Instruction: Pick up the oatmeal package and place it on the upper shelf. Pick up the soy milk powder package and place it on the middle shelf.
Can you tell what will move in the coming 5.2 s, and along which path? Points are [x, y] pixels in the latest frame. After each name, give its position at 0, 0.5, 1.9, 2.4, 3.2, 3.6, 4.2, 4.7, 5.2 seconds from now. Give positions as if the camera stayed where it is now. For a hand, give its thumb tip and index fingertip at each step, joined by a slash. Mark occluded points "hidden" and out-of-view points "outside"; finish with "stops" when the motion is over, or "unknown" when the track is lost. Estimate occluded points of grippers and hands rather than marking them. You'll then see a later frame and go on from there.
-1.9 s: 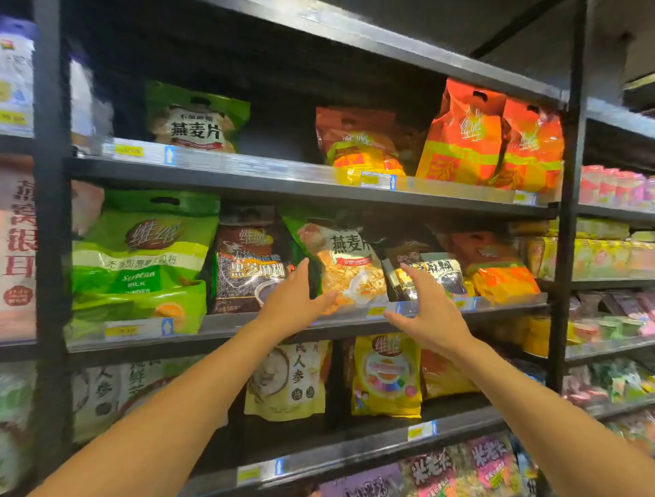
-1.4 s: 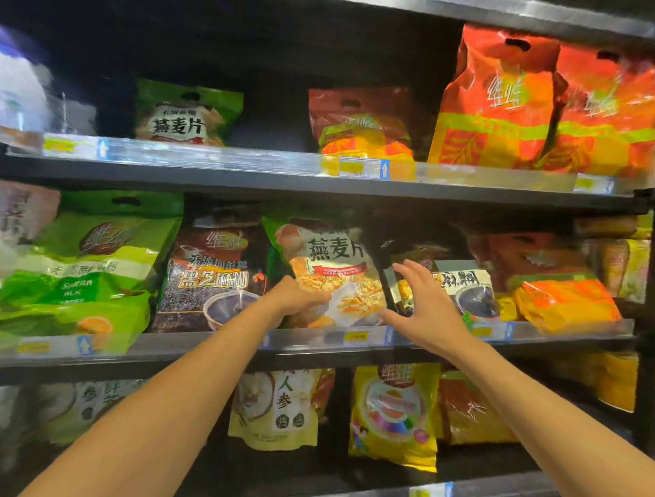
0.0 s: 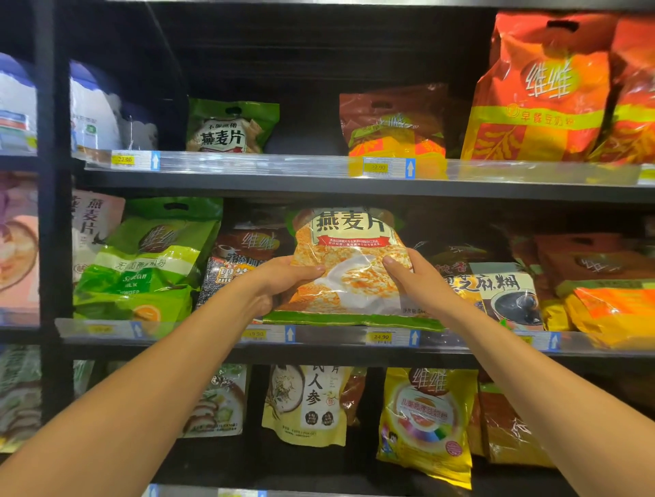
oatmeal bag with green trim: [351, 266] [304, 276] [138, 99] [190, 104] [207, 129] [197, 128] stops
left hand: [324, 271]/[324, 273] [272, 280]/[275, 283] [95, 81]/[110, 105] [158, 90]/[165, 109] [186, 150]/[182, 148] [174, 140]/[162, 122] [120, 144]/[108, 88] [54, 253]/[55, 193] [81, 300]/[87, 247]
right hand: [385, 256]/[390, 250] [346, 264]/[358, 257] [169, 77]/[188, 88] [209, 88]/[225, 106] [223, 144]/[237, 141] [210, 133]/[234, 120] [192, 128]/[195, 75] [148, 243]/[165, 197] [151, 290]/[187, 276]

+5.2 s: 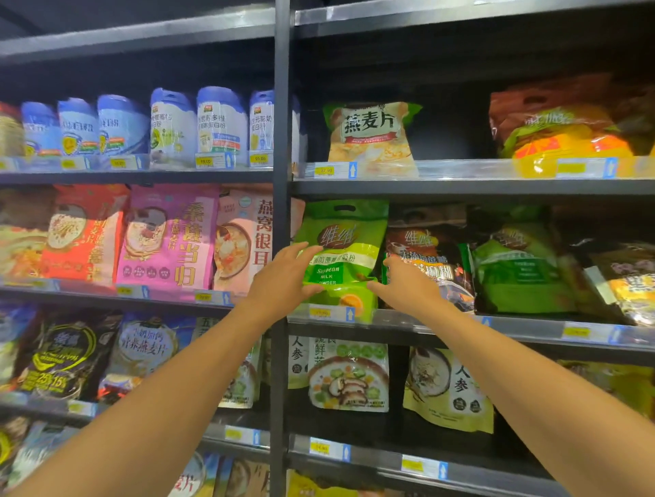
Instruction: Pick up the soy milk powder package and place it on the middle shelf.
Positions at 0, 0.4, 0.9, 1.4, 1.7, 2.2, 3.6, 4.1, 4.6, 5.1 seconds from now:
green soy milk powder bag: [340, 260] [337, 259] [335, 255] [355, 256] [379, 259] [391, 306] [594, 434] [638, 364] [605, 302] [556, 261]
left hand: [323, 288]/[320, 246] [327, 283]/[321, 246] [320, 273]/[312, 245] [298, 247]/[300, 246] [313, 247]/[320, 264] [350, 301]/[353, 306] [558, 407]/[547, 403] [645, 380]/[612, 358] [588, 307]/[581, 307] [531, 261]/[531, 263]
right hand: [368, 282]/[386, 270] [354, 271]/[375, 272] [359, 245]/[363, 252] [377, 214]/[379, 216] [402, 212]/[399, 215] [439, 294]/[425, 290] outside outside outside [611, 282]/[597, 274]

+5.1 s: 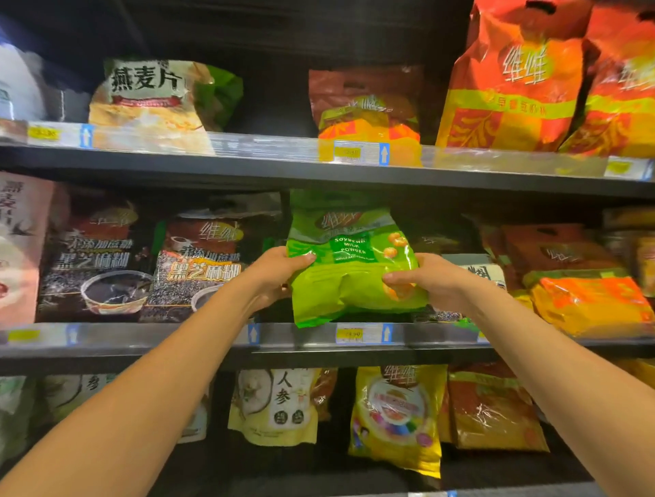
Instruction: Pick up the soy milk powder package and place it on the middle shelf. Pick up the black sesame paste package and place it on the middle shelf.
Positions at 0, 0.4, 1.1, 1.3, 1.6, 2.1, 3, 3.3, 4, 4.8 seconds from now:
black sesame paste bag with red panel and green edges: [203, 261] [203, 261] [203, 261] [203, 261] [203, 261] [203, 261] [203, 261] [203, 261] [204, 265] [185, 266]
left hand: [315, 257]/[318, 259] [315, 259]/[310, 255] [316, 303]/[298, 275] [322, 299]/[306, 286] [323, 298]/[309, 294] [323, 293]/[310, 262] [226, 370]/[204, 308] [179, 341]/[150, 287] [176, 273]/[164, 275] [156, 272]/[159, 265]
right hand: [383, 279]/[381, 270] [371, 284]/[380, 273] [373, 313]/[383, 287] [377, 308]/[390, 286] [381, 309]/[394, 286] [378, 288]/[392, 263] [305, 353]/[320, 299] [254, 328]/[278, 279] [222, 306]/[265, 291] [226, 270]/[249, 280]

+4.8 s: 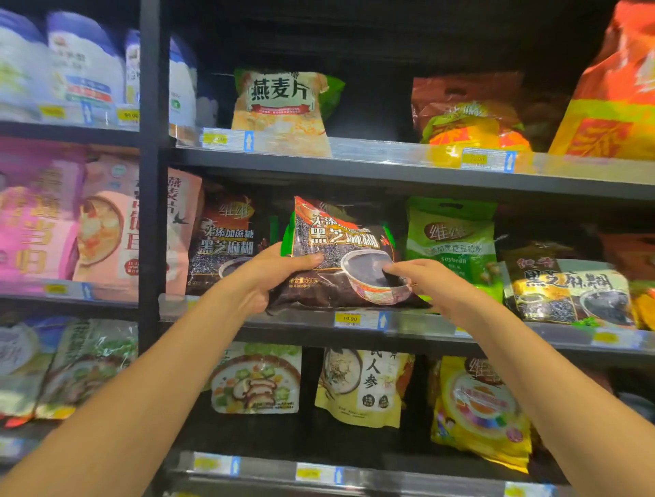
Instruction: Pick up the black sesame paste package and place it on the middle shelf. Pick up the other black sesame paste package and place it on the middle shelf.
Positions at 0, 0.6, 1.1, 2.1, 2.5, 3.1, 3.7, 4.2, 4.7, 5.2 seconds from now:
black sesame paste bag with red panel and green edges: [340, 256] [366, 403] outside [255, 267] [254, 244] [248, 249] [243, 248] [245, 248] [240, 246] [248, 248]
left hand: [323, 260]/[320, 254] [341, 450]/[329, 424] outside [217, 260]/[220, 260] [202, 258]/[204, 222] [215, 285]/[214, 270] [215, 287]/[205, 273] [217, 283]/[211, 267] [239, 276]/[227, 266] [383, 312]/[363, 257]
right hand: [380, 262]/[386, 271] [407, 447]/[412, 427] outside [268, 284]/[277, 283] [257, 247]/[265, 252] [253, 281]/[265, 279] [254, 296]/[268, 281] [251, 292]/[270, 287] [279, 275]/[299, 263] [433, 307]/[448, 264]

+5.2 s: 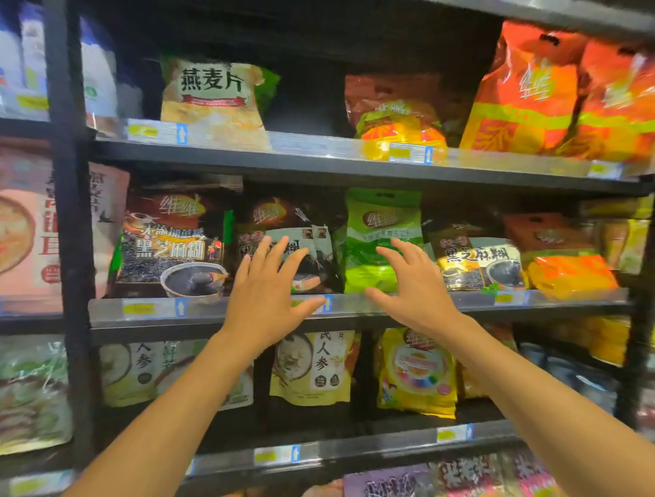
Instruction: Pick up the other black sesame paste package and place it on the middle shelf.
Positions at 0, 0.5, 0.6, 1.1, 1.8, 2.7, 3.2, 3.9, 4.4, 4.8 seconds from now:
black sesame paste bag with gold and white label: [477, 258] [477, 258] [477, 258] [477, 258] [456, 257] [504, 262] [505, 294] [408, 309] [321, 297] [309, 276]
left hand: [323, 295]/[303, 246] [469, 295]/[443, 247] [482, 291]/[455, 245] [476, 270]/[441, 239] [467, 266]/[430, 251] [548, 272]/[510, 269] [546, 333]/[512, 314] [422, 362]/[390, 344] [303, 343]/[287, 330] [289, 287]/[280, 284]
right hand: [367, 286]/[379, 248] [523, 292]/[535, 253] [536, 290]/[547, 253] [516, 270]/[527, 242] [498, 251]/[506, 250] [563, 251]/[554, 251] [574, 301]/[549, 297] [463, 320]/[439, 309] [364, 314]/[354, 298] [338, 276]/[333, 276]

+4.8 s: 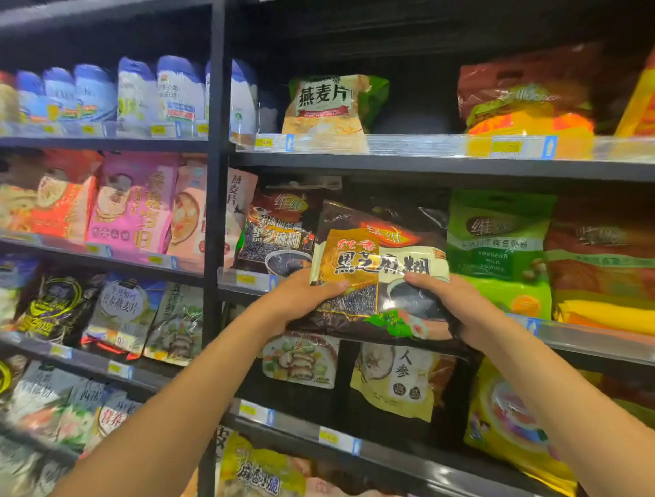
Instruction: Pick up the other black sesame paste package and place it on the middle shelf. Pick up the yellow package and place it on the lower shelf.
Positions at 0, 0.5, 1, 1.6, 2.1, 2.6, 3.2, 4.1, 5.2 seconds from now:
black sesame paste bag with gold and white label: [381, 275] [384, 243] [381, 248] [378, 249] [379, 249] [379, 249] [378, 244] stops
pale yellow ginseng oatmeal pouch: [397, 379] [397, 379] [397, 379] [397, 379] [397, 379] [397, 379] [397, 379] [399, 359] [383, 414]
left hand: [349, 279]/[346, 277] [362, 237]/[357, 240] [354, 271]/[342, 262] [352, 279]/[336, 254] [353, 278]/[339, 256] [340, 260]/[339, 245] [348, 405]/[346, 382] [384, 355]/[367, 343] [359, 389]/[358, 402]
right hand: [405, 278]/[404, 278] [405, 239]/[403, 243] [393, 267]/[401, 261] [390, 291]/[410, 264] [387, 290]/[406, 273] [401, 263]/[422, 258] [407, 406]/[413, 395] [403, 381]/[418, 368] [421, 435]/[420, 434]

